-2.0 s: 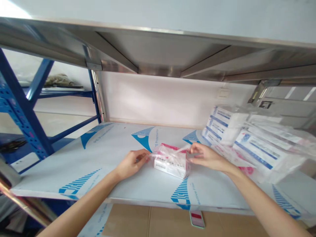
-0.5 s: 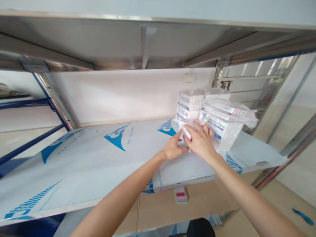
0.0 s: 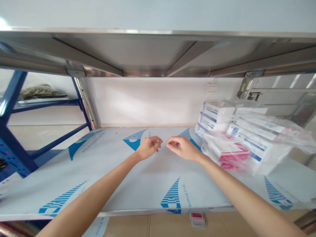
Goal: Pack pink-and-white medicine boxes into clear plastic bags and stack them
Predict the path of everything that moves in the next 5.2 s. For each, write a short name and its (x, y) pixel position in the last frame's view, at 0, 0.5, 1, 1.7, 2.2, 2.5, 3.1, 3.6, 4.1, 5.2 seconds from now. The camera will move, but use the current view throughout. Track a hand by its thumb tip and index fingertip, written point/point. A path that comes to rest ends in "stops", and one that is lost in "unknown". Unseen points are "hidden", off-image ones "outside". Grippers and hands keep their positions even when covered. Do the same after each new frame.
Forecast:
pink-and-white medicine box: (225, 147) (225, 147) (225, 147) (225, 147) (225, 147) (225, 147) (211, 145) (159, 155) (159, 152) (159, 151)
clear plastic bag: (225, 145) (225, 145) (225, 145) (225, 145) (225, 145) (225, 145) (208, 142) (159, 152) (156, 147) (157, 156)
left hand: (161, 144)/(164, 144) (160, 144)/(161, 144) (160, 145)/(160, 145) (158, 149)/(158, 148) (161, 149)/(162, 148) (162, 156)/(163, 158) (163, 155)/(164, 157) (154, 151)/(158, 147) (146, 137)/(143, 139) (153, 153)/(146, 160)
right hand: (169, 144)/(168, 147) (165, 145)/(167, 149) (165, 148)/(168, 152) (165, 150)/(168, 154) (167, 150)/(169, 154) (184, 138)/(183, 141) (210, 136)/(210, 139) (162, 151)/(162, 146) (174, 147)/(170, 149) (167, 159)/(167, 165)

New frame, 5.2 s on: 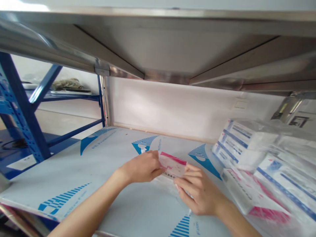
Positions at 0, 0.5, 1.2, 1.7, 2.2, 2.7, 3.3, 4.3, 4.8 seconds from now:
pink-and-white medicine box: (171, 169) (172, 169) (172, 172) (173, 173) (171, 165) (179, 167) (178, 158) (182, 176) (167, 140)
clear plastic bag: (168, 175) (170, 180) (175, 185) (174, 185) (171, 181) stops
left hand: (164, 171)/(154, 178) (161, 183)/(169, 157) (162, 190)/(170, 154) (165, 188)/(175, 157) (167, 181)/(173, 154) (161, 149)/(163, 140) (173, 173)/(168, 136) (170, 173)/(177, 146) (165, 174)/(167, 135)
right hand: (180, 184)/(180, 191) (180, 179)/(182, 161) (189, 173)/(188, 165) (192, 170)/(186, 169) (180, 160)/(183, 161) (188, 162)/(193, 161) (192, 156)/(195, 157) (191, 197)/(177, 173) (163, 143)/(173, 129)

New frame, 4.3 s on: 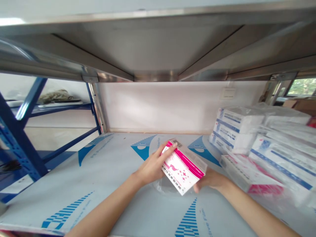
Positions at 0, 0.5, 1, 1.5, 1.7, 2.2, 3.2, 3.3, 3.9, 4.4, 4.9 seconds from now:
pink-and-white medicine box: (183, 169) (164, 135) (104, 149) (95, 141) stops
clear plastic bag: (173, 181) (173, 181) (173, 181) (173, 181) (173, 181) (173, 181) (171, 135) (170, 138) (179, 170) (176, 167) (185, 171)
left hand: (171, 168)/(174, 141) (166, 169)/(162, 130) (105, 160)/(100, 139) (94, 153)/(82, 136) (94, 153)/(84, 138) (112, 154)/(115, 140) (148, 141)/(153, 133) (147, 143)/(151, 136) (155, 187)/(159, 173) (161, 141)/(159, 140) (179, 144)/(172, 136)
right hand: (193, 186)/(178, 166) (160, 139)/(169, 125) (101, 155)/(105, 137) (92, 152)/(97, 151) (93, 152)/(96, 154) (119, 155)/(115, 152) (192, 144)/(192, 142) (193, 145)/(194, 144) (215, 184)/(216, 175) (189, 155)/(193, 155) (184, 136)/(181, 132)

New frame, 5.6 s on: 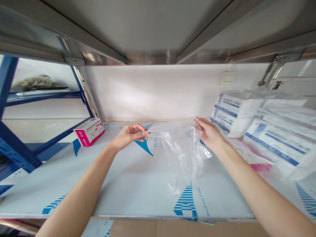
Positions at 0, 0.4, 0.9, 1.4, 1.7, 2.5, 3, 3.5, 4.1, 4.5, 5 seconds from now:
clear plastic bag: (182, 151) (174, 149) (169, 147) (169, 150) (165, 158) (175, 154) (189, 165) (189, 166) (185, 164) (184, 157) (175, 159)
left hand: (148, 135)/(145, 134) (143, 128)/(141, 125) (140, 124)/(136, 125) (151, 129)/(151, 128) (155, 135)/(152, 129) (141, 127)/(141, 130) (156, 146)/(156, 135) (155, 137)/(155, 129) (151, 132)/(150, 129) (152, 133)/(148, 132) (149, 133)/(145, 125)
right hand: (194, 119)/(197, 120) (192, 124)/(194, 126) (193, 124)/(193, 127) (191, 126)/(192, 129) (185, 131)/(186, 128) (194, 125)/(197, 125) (164, 140)/(160, 136) (165, 137)/(165, 139) (167, 143)/(165, 134) (171, 136)/(171, 124) (182, 143)/(182, 136)

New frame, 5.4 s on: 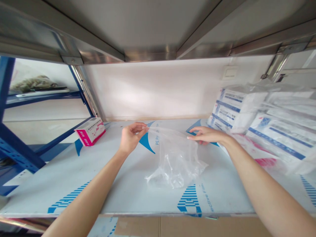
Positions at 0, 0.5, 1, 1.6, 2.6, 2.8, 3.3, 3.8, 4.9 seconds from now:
clear plastic bag: (177, 157) (179, 151) (174, 143) (170, 149) (170, 159) (165, 157) (163, 147) (166, 147) (167, 141)
pink-and-white medicine box: (251, 152) (251, 152) (251, 152) (251, 152) (251, 152) (251, 152) (251, 152) (251, 152) (228, 154)
clear plastic bag: (253, 150) (253, 150) (253, 150) (253, 150) (253, 150) (253, 150) (253, 150) (253, 150) (228, 151)
left hand: (151, 129)/(147, 126) (149, 127)/(144, 125) (142, 122)/(133, 121) (156, 172)/(155, 162) (166, 153)/(170, 149) (166, 145)/(167, 135) (164, 143)/(157, 134) (165, 145)/(157, 134) (180, 148)/(180, 138)
right hand: (188, 139)/(188, 134) (188, 129)/(191, 127) (194, 123)/(195, 119) (185, 144)/(193, 153) (190, 132)/(187, 126) (175, 138)/(173, 130) (165, 142)/(166, 133) (177, 142)/(173, 134) (229, 163)/(218, 151)

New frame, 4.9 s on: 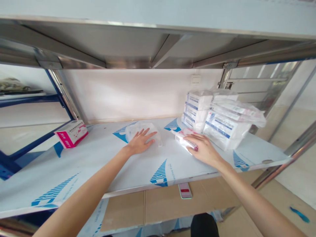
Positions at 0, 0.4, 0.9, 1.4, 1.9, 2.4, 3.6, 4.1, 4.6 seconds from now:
pink-and-white medicine box: (189, 141) (187, 138) (185, 136) (180, 152) (152, 152) (149, 149) (147, 146) (147, 149) (152, 151)
clear plastic bag: (188, 138) (189, 137) (187, 137) (180, 153) (154, 152) (150, 146) (151, 144) (148, 156) (152, 161)
left hand: (155, 140)/(156, 133) (136, 144)/(138, 137) (136, 136)/(137, 129) (163, 153)/(167, 140) (145, 148)/(148, 147) (135, 141)/(136, 136) (141, 152)/(140, 154) (139, 159)/(139, 164) (143, 169)/(140, 144)
right hand: (189, 146)/(182, 140) (164, 143)/(158, 132) (153, 136)/(152, 126) (186, 163)/(175, 139) (155, 152)/(148, 138) (162, 142)/(155, 138) (165, 138)/(169, 141) unknown

